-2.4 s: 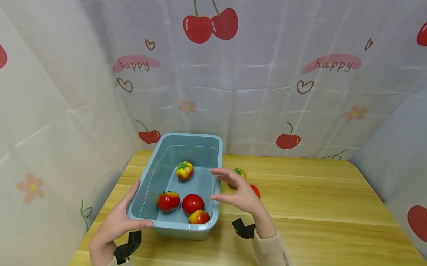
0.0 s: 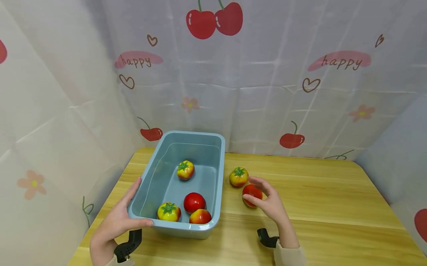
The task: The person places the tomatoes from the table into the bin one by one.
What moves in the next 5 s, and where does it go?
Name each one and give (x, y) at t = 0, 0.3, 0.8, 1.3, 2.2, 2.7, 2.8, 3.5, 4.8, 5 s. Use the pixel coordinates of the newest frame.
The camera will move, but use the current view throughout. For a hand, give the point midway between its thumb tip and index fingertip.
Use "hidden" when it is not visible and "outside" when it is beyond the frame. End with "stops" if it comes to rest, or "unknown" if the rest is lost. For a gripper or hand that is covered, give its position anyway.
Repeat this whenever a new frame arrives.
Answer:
red and yellow tomato: (252, 195) (252, 195) (252, 195) (253, 193) (253, 193) (253, 193) (253, 193) (253, 192) (253, 184) (253, 184)

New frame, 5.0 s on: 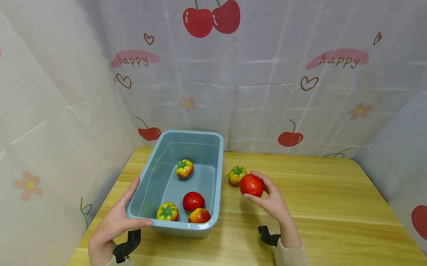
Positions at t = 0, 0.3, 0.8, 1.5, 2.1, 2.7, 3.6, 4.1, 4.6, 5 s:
red and yellow tomato: (251, 186) (250, 186) (248, 190) (240, 195) (231, 197) (225, 197) (211, 195) (185, 181) stops
right hand: (250, 183) (249, 184) (246, 186) (239, 190) (232, 191) (225, 192) (210, 191) (209, 192) (219, 185) (227, 176)

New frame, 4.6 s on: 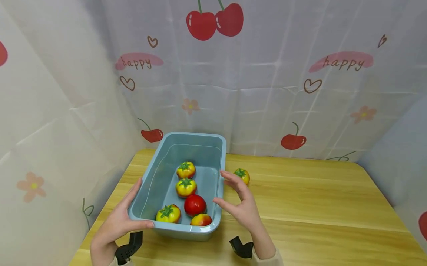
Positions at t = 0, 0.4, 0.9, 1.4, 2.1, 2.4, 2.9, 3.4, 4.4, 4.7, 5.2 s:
right hand: (221, 187) (229, 178) (237, 171) (239, 171) (241, 175) (241, 176) (242, 178) (242, 178) (241, 176) (242, 174) (244, 170)

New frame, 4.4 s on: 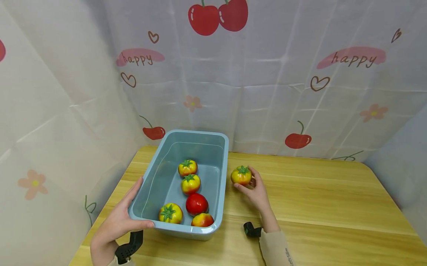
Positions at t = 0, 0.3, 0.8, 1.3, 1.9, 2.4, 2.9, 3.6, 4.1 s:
yellow tomato with green stem: (242, 176) (242, 173) (243, 169) (243, 169) (234, 175) (221, 184) (215, 188) (204, 197) (176, 194)
right hand: (244, 176) (245, 173) (247, 170) (247, 170) (237, 177) (224, 186) (218, 190) (213, 193) (213, 195)

